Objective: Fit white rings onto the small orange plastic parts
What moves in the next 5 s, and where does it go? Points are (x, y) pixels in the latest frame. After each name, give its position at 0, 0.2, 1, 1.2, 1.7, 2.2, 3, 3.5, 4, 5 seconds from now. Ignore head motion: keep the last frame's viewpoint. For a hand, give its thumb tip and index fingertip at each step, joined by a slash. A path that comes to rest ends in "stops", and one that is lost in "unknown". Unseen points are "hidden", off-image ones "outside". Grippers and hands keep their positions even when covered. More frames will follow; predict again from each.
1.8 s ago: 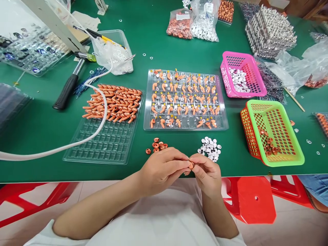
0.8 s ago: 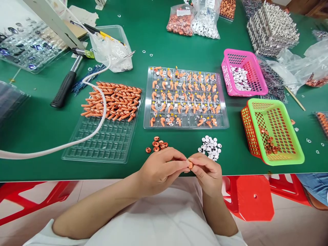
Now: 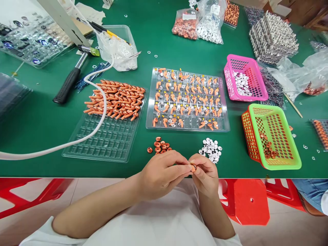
left hand: (188, 171)/(194, 171) (187, 171)/(193, 171) (185, 170)/(192, 170) (184, 169)/(193, 169) (182, 168)/(193, 170) (183, 172)/(193, 170) (194, 170)/(188, 175) (194, 170)/(186, 175) (193, 168)/(188, 172) (186, 171)/(193, 170)
right hand: (195, 169)/(193, 164) (194, 169)/(193, 164) (193, 172)/(192, 164) (192, 173)/(192, 163) (190, 172)/(193, 166) (191, 172)/(192, 166) (193, 175)/(192, 168) (194, 177)/(193, 169) (192, 175)/(192, 165) (190, 173)/(186, 166)

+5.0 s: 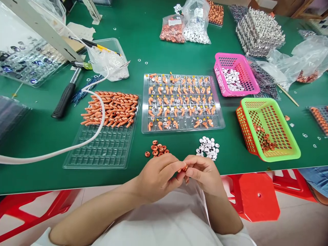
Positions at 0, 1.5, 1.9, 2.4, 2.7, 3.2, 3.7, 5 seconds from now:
left hand: (182, 170)/(189, 169) (181, 172)/(193, 169) (185, 166)/(180, 166) (186, 169)/(180, 166) (185, 170)/(181, 166) (184, 168)/(180, 166) (184, 167)/(183, 164) (186, 180)/(187, 162)
right hand: (186, 172)/(182, 166) (189, 174)/(188, 171) (185, 174)/(183, 170) (184, 175)/(181, 170) (183, 177)/(180, 174) (182, 174)/(178, 166) (183, 175)/(175, 164) (184, 176)/(179, 165)

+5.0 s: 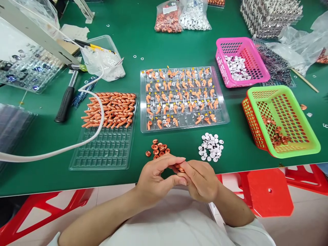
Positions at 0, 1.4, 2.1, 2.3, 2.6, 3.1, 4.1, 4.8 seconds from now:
orange plastic earbud body with cap: (180, 169) (180, 160) (184, 163) (184, 163) (183, 163) (166, 162) (72, 132) (77, 130)
left hand: (187, 180)/(187, 162) (183, 173)/(183, 152) (179, 167)/(180, 160) (179, 166)/(180, 164) (178, 169)/(178, 163) (164, 163)/(166, 162) (74, 135)/(80, 135) (83, 132)/(86, 132)
right hand: (185, 177)/(178, 165) (182, 167)/(177, 156) (180, 167)/(182, 164) (179, 166)/(182, 166) (187, 170)/(184, 154) (176, 170)/(169, 163) (177, 165)/(171, 158) (178, 163)/(171, 159)

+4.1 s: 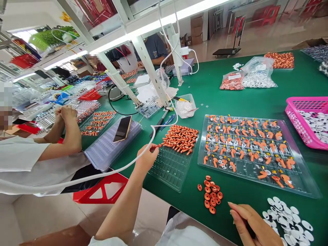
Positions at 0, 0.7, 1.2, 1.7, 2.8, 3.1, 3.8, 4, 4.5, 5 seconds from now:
orange earbud body with yellow tab: (262, 176) (262, 176) (262, 176) (262, 176) (241, 200) (241, 211) (245, 216) (250, 223) (248, 222) (249, 227)
left hand: (158, 148)/(158, 149) (161, 148)/(161, 148) (184, 169)/(182, 164) (234, 216)/(240, 217) (246, 196)/(244, 196) (241, 205)/(248, 206) (240, 211)/(251, 213) (243, 212)/(249, 209) (241, 207)/(247, 211) (239, 208)/(246, 214)
right hand: (236, 218)/(230, 205) (236, 217)/(228, 206) (263, 223)/(256, 214) (281, 187)/(272, 181) (248, 208)/(242, 206) (242, 218)/(246, 195) (251, 219)/(249, 225) (253, 212)/(251, 217) (250, 206)/(250, 214) (247, 207)/(249, 224)

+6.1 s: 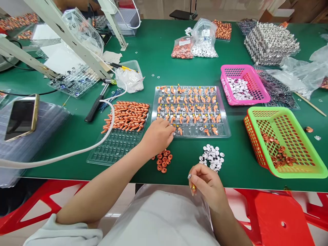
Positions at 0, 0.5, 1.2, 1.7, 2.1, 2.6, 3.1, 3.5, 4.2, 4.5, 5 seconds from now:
orange earbud body with yellow tab: (193, 186) (200, 204) (202, 193) (190, 175) (189, 177) (188, 179) (188, 172) (187, 172) (186, 171) (186, 166) (188, 169)
small white ring: hidden hidden (198, 153) (186, 155) (188, 157) (183, 164) (184, 166) (184, 167) (183, 168) (184, 163) (185, 165)
left hand: (171, 131)/(174, 133) (189, 153)/(197, 151) (196, 153)/(197, 157) (185, 153)/(189, 155) (187, 155)/(192, 156) (186, 171)/(188, 160) (186, 170)/(186, 166) (185, 170)/(188, 168) (183, 167)/(187, 169) (185, 166)/(189, 164) (183, 165)/(185, 165)
right hand: (190, 174)/(192, 181) (195, 199)/(199, 203) (201, 185)/(202, 192) (193, 174)/(190, 176) (192, 176)/(188, 178) (192, 177)/(189, 181) (190, 167)/(191, 174) (187, 167)/(189, 174) (186, 167)/(189, 173) (188, 166)/(189, 170) (188, 171)/(189, 169)

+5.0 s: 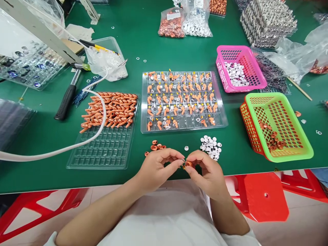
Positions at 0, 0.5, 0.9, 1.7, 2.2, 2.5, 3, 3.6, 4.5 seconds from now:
orange earbud body with yellow tab: (188, 164) (185, 165) (186, 163) (187, 163) (197, 165) (198, 166) (201, 164) (185, 165) (190, 161)
small white ring: (184, 161) (182, 163) (183, 159) (186, 162) (193, 164) (194, 166) (197, 164) (183, 165) (189, 160)
small round orange cap: hidden hidden hidden hidden hidden (166, 151) (166, 146) (181, 151) (181, 159)
left hand: (182, 161)/(184, 161) (180, 161)/(181, 164) (184, 160)/(187, 159) (175, 161)/(179, 148) (158, 151)/(163, 148) (166, 151)/(169, 152) (168, 145)/(167, 149) (179, 151)/(185, 148) (183, 162)/(184, 159)
right hand: (187, 167)/(188, 164) (185, 168)/(185, 166) (189, 163)/(186, 162) (190, 166)/(185, 164) (194, 165)/(190, 170) (195, 166)/(191, 170) (197, 164)/(194, 168) (187, 167)/(181, 164) (192, 161)/(187, 159)

